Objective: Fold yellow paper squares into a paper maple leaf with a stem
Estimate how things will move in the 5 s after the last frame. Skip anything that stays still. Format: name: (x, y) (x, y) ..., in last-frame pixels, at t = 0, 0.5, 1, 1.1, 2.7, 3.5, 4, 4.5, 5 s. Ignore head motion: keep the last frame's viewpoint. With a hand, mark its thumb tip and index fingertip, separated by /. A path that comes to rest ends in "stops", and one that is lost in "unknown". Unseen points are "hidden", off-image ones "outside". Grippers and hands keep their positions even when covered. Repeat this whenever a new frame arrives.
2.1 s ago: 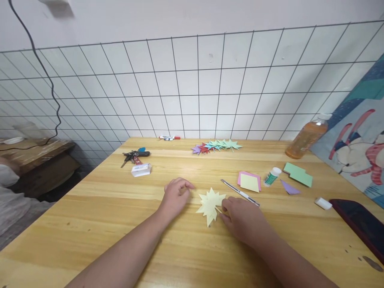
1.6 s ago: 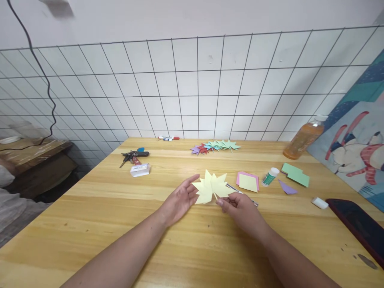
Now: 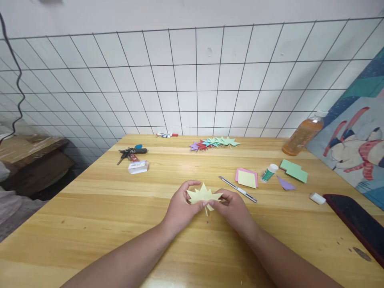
yellow paper maple leaf: (204, 196) (198, 191) (198, 187) (198, 188) hidden (237, 142) stops
left hand: (208, 202)/(200, 183) (200, 193)/(192, 180) (199, 190)/(192, 180) (200, 191)/(194, 179) (185, 181)/(187, 179) (185, 181)/(188, 180) (186, 183)/(189, 180) (186, 183)/(189, 183) (189, 186)/(193, 185)
right hand: (210, 199)/(211, 202) (208, 204)/(204, 204) (204, 203)/(204, 207) (206, 200)/(206, 204) unknown

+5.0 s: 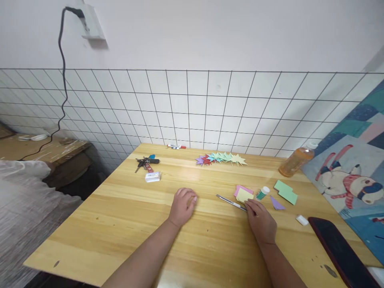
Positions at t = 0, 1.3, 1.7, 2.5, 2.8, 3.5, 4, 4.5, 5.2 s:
yellow paper square: (244, 196) (211, 212) (204, 207) (210, 208) (209, 210) stops
left hand: (195, 199)/(198, 198) (204, 204)/(211, 211) (205, 203)/(205, 206) (207, 209)/(207, 216) (209, 216)/(206, 219) (207, 213)/(204, 221) (207, 212)/(204, 220) (207, 214)/(203, 224) (208, 216)/(202, 224)
right hand: (248, 205)/(245, 203) (218, 221)/(212, 220) (212, 214)/(207, 211) (210, 209)/(209, 205) (210, 210)/(214, 217) (210, 210)/(212, 217) (211, 210)/(213, 218) (210, 212)/(212, 219) (210, 212)/(210, 219)

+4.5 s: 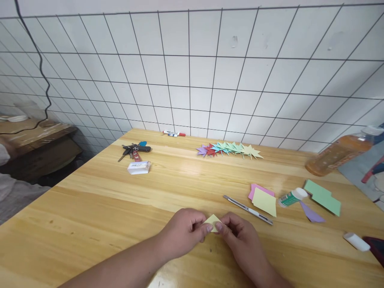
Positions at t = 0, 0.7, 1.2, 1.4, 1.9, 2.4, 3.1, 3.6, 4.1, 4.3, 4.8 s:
yellow paper square: (212, 222) (212, 222) (213, 217) (215, 220) (214, 218) (207, 211) (211, 225) (219, 217) (223, 215) (222, 214) (220, 210)
left hand: (211, 225)/(203, 239) (212, 228)/(202, 239) (209, 221)/(203, 235) (210, 221)/(203, 236) (210, 221)/(201, 236) (206, 214)/(198, 226) (213, 232)/(210, 236) (213, 223)/(210, 233) (210, 221)/(212, 230) (210, 221)/(210, 230) (209, 216)/(207, 224)
right hand: (216, 223)/(217, 233) (215, 223)/(215, 232) (214, 226)/(212, 216) (213, 228)/(211, 227) (223, 222)/(229, 235) (222, 223)/(219, 215) (215, 231)/(225, 240) (223, 222)/(234, 234) (228, 218)/(236, 230) (228, 218)/(238, 231) (233, 216)/(232, 227)

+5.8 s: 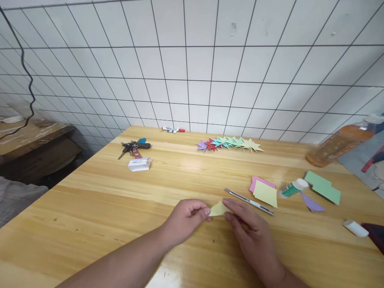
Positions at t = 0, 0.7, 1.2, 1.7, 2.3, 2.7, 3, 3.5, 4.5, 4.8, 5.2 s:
yellow paper square: (218, 210) (219, 219) (219, 213) (222, 214) (224, 209) (222, 203) (224, 205) (226, 211) (218, 206) (219, 206) (217, 210)
left hand: (211, 210)/(212, 220) (213, 214)/(215, 211) (214, 216)/(217, 219) (217, 223)/(216, 229) (219, 218)/(218, 227) (217, 216)/(216, 228) (216, 214)/(218, 225) (216, 216)/(214, 227) (209, 212)/(206, 225) (213, 216)/(210, 221) (214, 218)/(212, 226)
right hand: (230, 215)/(223, 203) (231, 219)/(223, 223) (219, 222)/(216, 224) (223, 213)/(224, 221) (226, 212)/(226, 217) (224, 212)/(229, 195) (218, 214)/(216, 209) (218, 216)/(217, 215) (226, 209)/(225, 222) (226, 208)/(223, 217) (218, 217)/(215, 211)

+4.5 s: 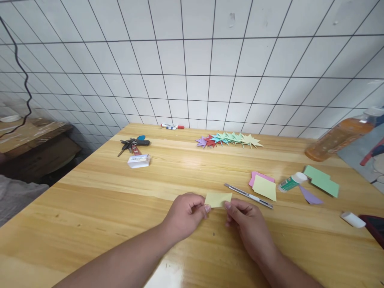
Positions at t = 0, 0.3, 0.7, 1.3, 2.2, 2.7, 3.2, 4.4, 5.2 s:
yellow paper square: (218, 200) (219, 200) (216, 204) (221, 199) (223, 209) (219, 214) (221, 213) (218, 221) (217, 222)
left hand: (209, 206)/(206, 219) (212, 210)/(209, 215) (213, 212)/(211, 219) (212, 203)/(208, 213) (214, 208)/(211, 213) stops
right hand: (225, 203)/(225, 215) (225, 202)/(222, 211) (218, 210)/(214, 205) (222, 203)/(222, 211) (216, 213)/(217, 211) (218, 212)/(218, 209) (221, 207)/(220, 207) (222, 217)/(212, 213) (217, 210)/(208, 214)

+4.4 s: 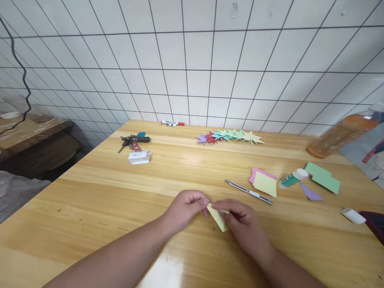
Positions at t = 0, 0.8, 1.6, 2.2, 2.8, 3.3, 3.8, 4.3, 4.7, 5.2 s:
yellow paper square: (218, 217) (217, 217) (216, 217) (216, 219) (216, 217) (219, 209) (217, 231) (215, 221) stops
left hand: (211, 200)/(210, 213) (209, 202)/(210, 212) (210, 206)/(210, 210) (211, 206)/(210, 209) (209, 203)/(207, 208) (217, 208)/(212, 205) (216, 226)/(207, 233) (216, 218)/(204, 224) (214, 216)/(206, 223) (214, 217)/(201, 221)
right hand: (222, 212)/(212, 209) (218, 206)/(208, 209) (216, 209)/(208, 212) (215, 210)/(210, 214) (217, 208)/(216, 218) (223, 203)/(222, 212) (219, 210)/(215, 211) (225, 200)/(231, 212) (221, 205)/(223, 211) (223, 204)/(224, 211)

